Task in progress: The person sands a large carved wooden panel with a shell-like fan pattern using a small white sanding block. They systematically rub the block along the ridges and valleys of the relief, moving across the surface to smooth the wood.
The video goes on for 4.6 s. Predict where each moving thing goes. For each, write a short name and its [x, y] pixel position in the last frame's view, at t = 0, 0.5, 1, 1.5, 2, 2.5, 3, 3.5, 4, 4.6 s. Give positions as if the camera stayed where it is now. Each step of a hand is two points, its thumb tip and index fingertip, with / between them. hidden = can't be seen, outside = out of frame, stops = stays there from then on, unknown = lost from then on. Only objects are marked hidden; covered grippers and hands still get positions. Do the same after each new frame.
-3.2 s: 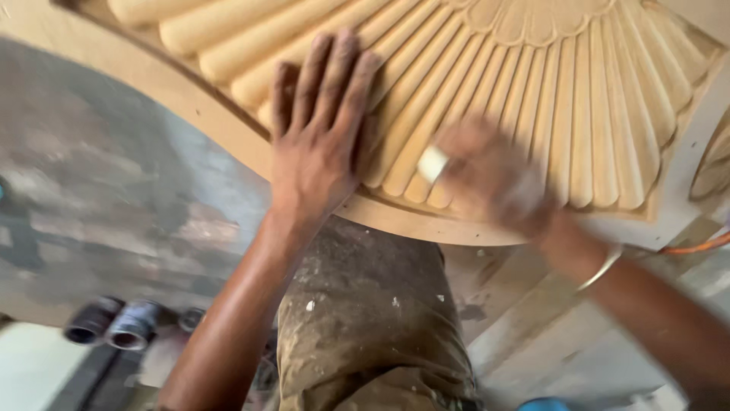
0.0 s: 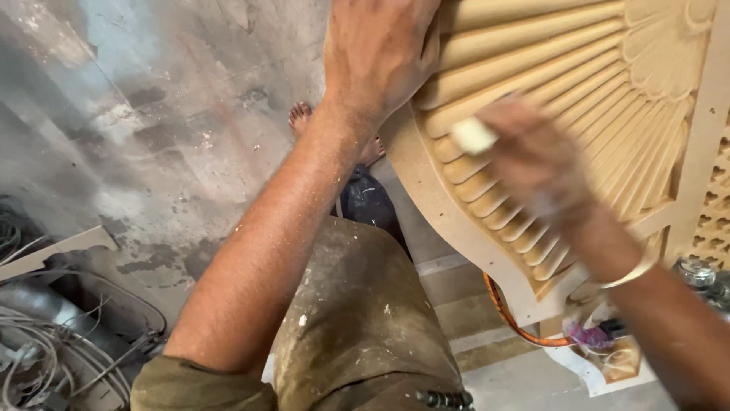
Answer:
small dark folded sandpaper piece: [511, 98] hidden hidden hidden [522, 128] [505, 140] [581, 112] [574, 81] [499, 142] [547, 94]
right hand: [489, 121]/[484, 112] [513, 113]/[516, 93] [497, 99]/[498, 86] [520, 120]/[514, 102] [594, 157]/[618, 135] [628, 151]/[645, 137] [632, 151]/[649, 134] [635, 152]/[650, 136] [641, 148]/[659, 136] [674, 159]/[698, 148]

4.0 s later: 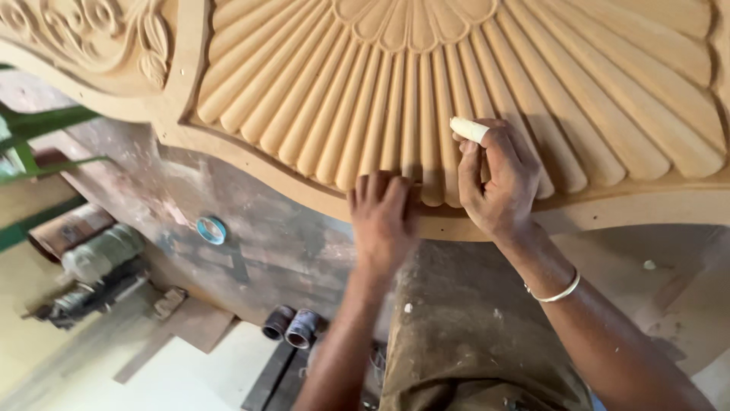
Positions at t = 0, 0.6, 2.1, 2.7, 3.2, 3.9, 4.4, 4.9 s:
small dark folded sandpaper piece: [413, 192] [425, 133] [401, 115] [446, 81] [446, 141] [455, 131] [455, 91] [417, 149]
left hand: [408, 182]/[404, 163] [385, 126]/[410, 130] [392, 170]/[406, 173] [427, 153]/[462, 126] [422, 203]/[466, 151] [428, 184]/[472, 124] [418, 210]/[472, 147] [407, 188]/[420, 158]
right hand: [471, 137]/[464, 126] [513, 117]/[517, 96] [510, 99]/[499, 123] [522, 86]/[509, 101] [527, 87]/[516, 92] [529, 95]/[527, 87] [534, 90]/[533, 79] [447, 133]/[431, 111]

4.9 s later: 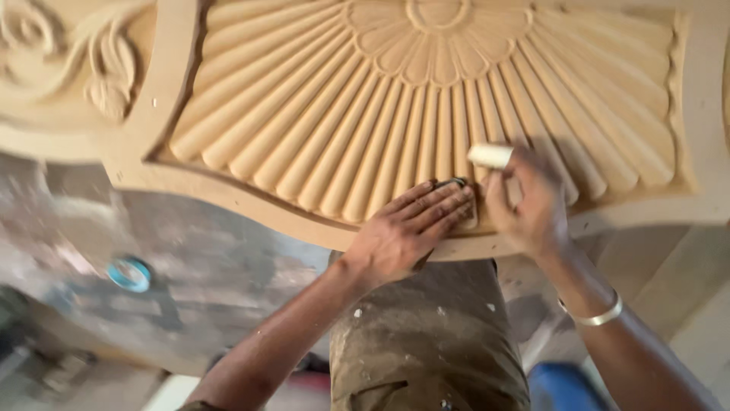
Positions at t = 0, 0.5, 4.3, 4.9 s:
small dark folded sandpaper piece: [454, 185] [394, 142] hidden [341, 200]
left hand: [440, 221]/[461, 194] [309, 186]/[286, 156] [284, 178]/[278, 175] [278, 182]/[267, 179]
right hand: [491, 174]/[480, 153] [415, 155]/[396, 156] [356, 196]/[349, 199] [351, 210]/[342, 210]

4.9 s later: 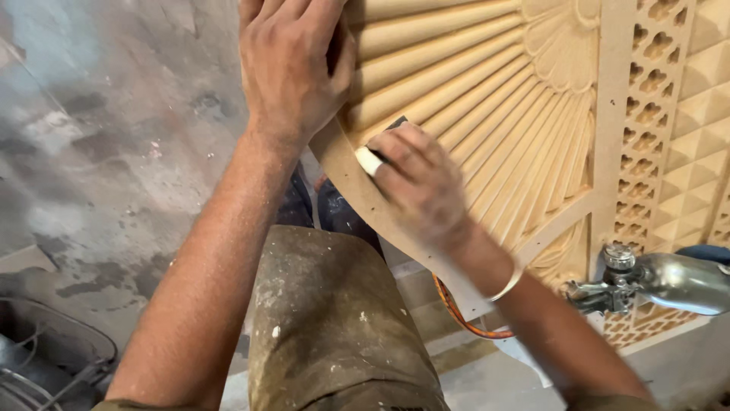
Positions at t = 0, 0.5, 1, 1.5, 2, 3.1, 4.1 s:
small dark folded sandpaper piece: [394, 128] [477, 73] [404, 101] [429, 85] [413, 113] [487, 74] [473, 59]
left hand: [334, 32]/[333, 13] [327, 18]/[322, 9] unknown
right hand: [393, 147]/[389, 141] [420, 121]/[418, 109] [403, 116]/[402, 102] [504, 127]/[514, 103] [517, 120]/[525, 97] [536, 117]/[547, 90] [546, 133]/[563, 112]

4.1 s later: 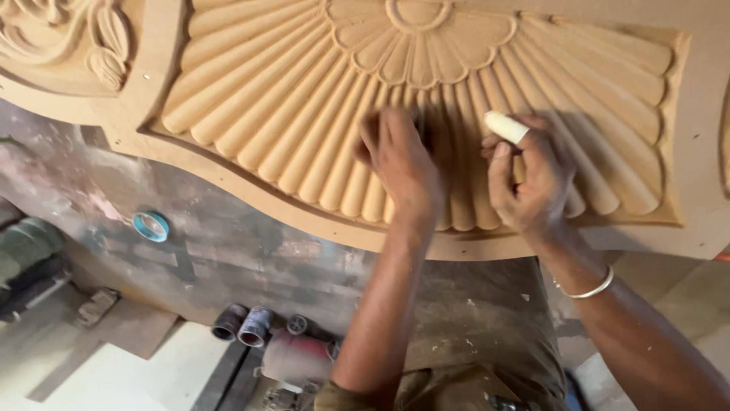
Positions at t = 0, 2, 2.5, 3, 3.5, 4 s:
small dark folded sandpaper piece: [420, 123] hidden [397, 135] [390, 133] [386, 165] [405, 58]
left hand: [410, 151]/[413, 139] [390, 162]/[413, 168] [380, 156]/[397, 177] [363, 167]/[381, 178] [360, 181]/[390, 191] [344, 187]/[388, 127]

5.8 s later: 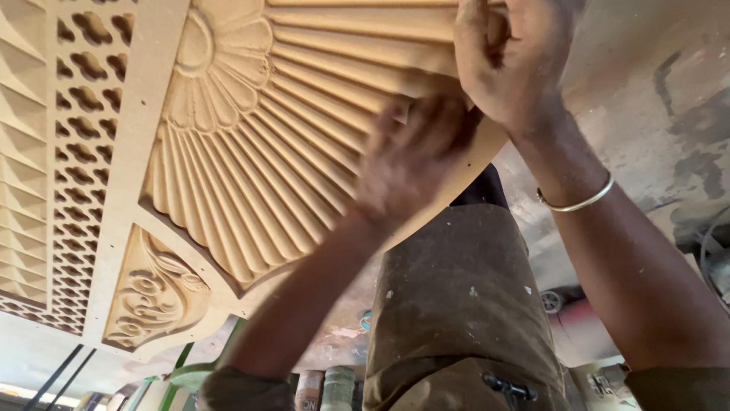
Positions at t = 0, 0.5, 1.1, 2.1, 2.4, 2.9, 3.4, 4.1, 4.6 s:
small dark folded sandpaper piece: [314, 62] [300, 69] hidden [353, 115] [394, 101] [358, 120] [327, 81] [304, 87] [300, 51]
left hand: [426, 129]/[452, 119] [365, 94]/[378, 84] [387, 94]/[385, 73] [326, 164]/[316, 149] [318, 142]/[270, 125] [331, 138]/[281, 119] [331, 137]/[283, 117] [316, 144]/[273, 122] [311, 143]/[269, 125]
right hand: outside/[481, 18] outside/[494, 15] [478, 1]/outside [368, 130]/[356, 121] [396, 116]/[397, 97] [320, 98]/[323, 89] [323, 89]/[320, 77] [308, 96]/[312, 89] [306, 72]/[294, 54]

